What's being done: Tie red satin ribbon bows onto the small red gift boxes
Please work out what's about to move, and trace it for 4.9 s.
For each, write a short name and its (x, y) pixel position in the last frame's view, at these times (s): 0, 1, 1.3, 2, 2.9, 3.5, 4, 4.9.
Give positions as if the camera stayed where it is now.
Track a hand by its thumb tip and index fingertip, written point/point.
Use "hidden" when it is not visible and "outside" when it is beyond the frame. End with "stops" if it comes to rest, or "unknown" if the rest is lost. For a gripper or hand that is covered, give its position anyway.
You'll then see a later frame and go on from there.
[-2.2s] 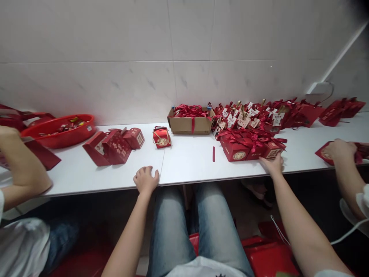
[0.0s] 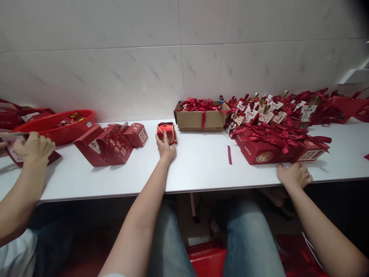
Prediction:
small red gift box with gold cord handle: (166, 133) (167, 134) (180, 140) (184, 140) (190, 150) (189, 156) (192, 158) (189, 156)
red satin ribbon: (204, 119) (204, 119) (204, 119) (202, 120) (207, 136) (213, 155) (208, 166) (203, 156)
left hand: (174, 145)/(164, 132) (174, 137)/(164, 131) (178, 142)/(168, 130) (185, 146)/(169, 129) (185, 159)/(181, 138) (188, 151)/(189, 145) (189, 148)/(190, 145) (187, 149)/(180, 149)
right hand: (281, 163)/(294, 163) (280, 162)/(295, 160) (298, 162)/(325, 153) (199, 126)/(201, 130) unknown

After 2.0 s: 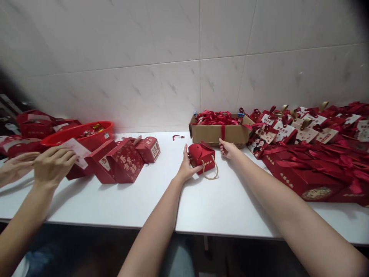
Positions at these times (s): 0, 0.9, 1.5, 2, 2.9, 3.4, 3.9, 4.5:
small red gift box with gold cord handle: (202, 158) (211, 172) (212, 185) stops
red satin ribbon: (223, 134) (232, 156) (247, 187) (240, 202) (233, 188) (243, 175) (245, 176) (205, 169)
left hand: (203, 166)/(186, 144) (205, 184)/(200, 156) (211, 177)/(212, 168) (210, 172)/(211, 168) (210, 175)/(201, 174) (198, 168)/(191, 162) (202, 169)/(198, 164) (193, 161)/(189, 163)

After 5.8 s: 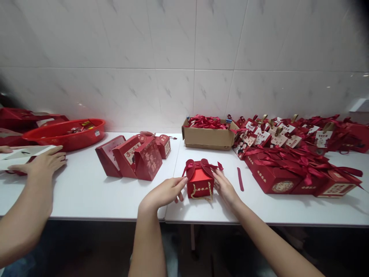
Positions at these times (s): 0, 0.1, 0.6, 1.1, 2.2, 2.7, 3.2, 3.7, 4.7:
red satin ribbon: (198, 164) (199, 164) (199, 163) (198, 163) (213, 141) (209, 137) (207, 117) (205, 134) (202, 126)
left hand: (189, 181)/(190, 189) (189, 178)/(190, 179) (188, 158)/(189, 156) (182, 157)/(183, 157) (186, 110)/(184, 109) (203, 115)/(198, 117) (210, 122)/(201, 113) (205, 128)/(202, 134) (188, 123)/(190, 107)
right hand: (213, 172)/(209, 167) (213, 170)/(209, 164) (215, 165)/(209, 158) (215, 160)/(211, 154) (216, 123)/(212, 124) (207, 118)/(203, 118) (210, 116)/(204, 122) (211, 128)/(205, 135) (207, 119)/(203, 125)

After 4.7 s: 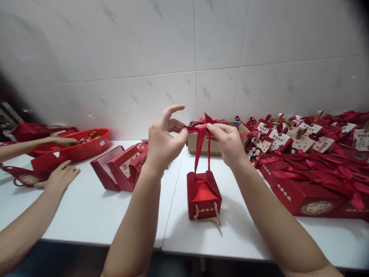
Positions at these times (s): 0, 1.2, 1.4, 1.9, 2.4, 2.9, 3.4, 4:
small red gift box with gold cord handle: (204, 197) (204, 197) (205, 200) (206, 209) (207, 209) (208, 210) (210, 210) (211, 209)
red satin ribbon: (202, 134) (204, 188) (204, 189) (204, 200) (207, 200) (209, 200) (215, 197) (220, 190)
left hand: (184, 132)/(186, 111) (181, 195)/(178, 179) (207, 210)/(200, 183) (205, 220)/(195, 204) (207, 219)/(200, 196) (206, 221)/(199, 185) (203, 201)/(198, 193) (203, 199)/(190, 191)
right hand: (207, 124)/(203, 132) (236, 186)/(235, 166) (206, 197)/(206, 171) (208, 209)/(207, 194) (210, 207)/(221, 196) (217, 203)/(231, 198) (232, 197)/(231, 198) (231, 166)/(227, 167)

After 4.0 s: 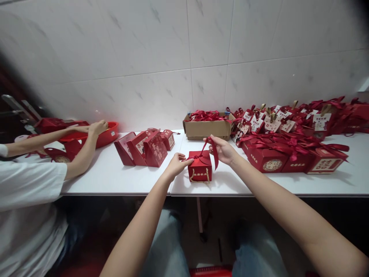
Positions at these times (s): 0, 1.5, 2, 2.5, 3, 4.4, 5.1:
red satin ribbon: (205, 152) (201, 152) (198, 149) (199, 152) (199, 154) (197, 154) (200, 157)
left hand: (194, 159)/(186, 158) (193, 152)/(184, 161) (200, 139)/(201, 141) (200, 157)/(195, 157) (196, 157)/(194, 157) stops
right hand: (211, 136)/(209, 138) (200, 148)/(200, 153) (197, 157)/(197, 161) (198, 154)/(203, 146) (198, 156)/(195, 155) (199, 151)/(198, 157) (209, 158)/(203, 153)

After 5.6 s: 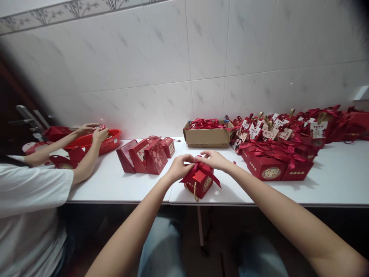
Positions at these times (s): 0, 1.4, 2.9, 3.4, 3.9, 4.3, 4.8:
left hand: (194, 164)/(196, 164) (191, 159)/(193, 160) (202, 167)/(188, 168) (196, 159)/(192, 169) (197, 168)/(189, 171) (201, 171)/(190, 171) (201, 170)/(192, 170)
right hand: (196, 157)/(200, 158) (206, 169)/(193, 174) (207, 163)/(210, 165) (210, 161)/(211, 160) (194, 178)/(193, 180) (202, 186)/(198, 188) (204, 186)/(201, 190)

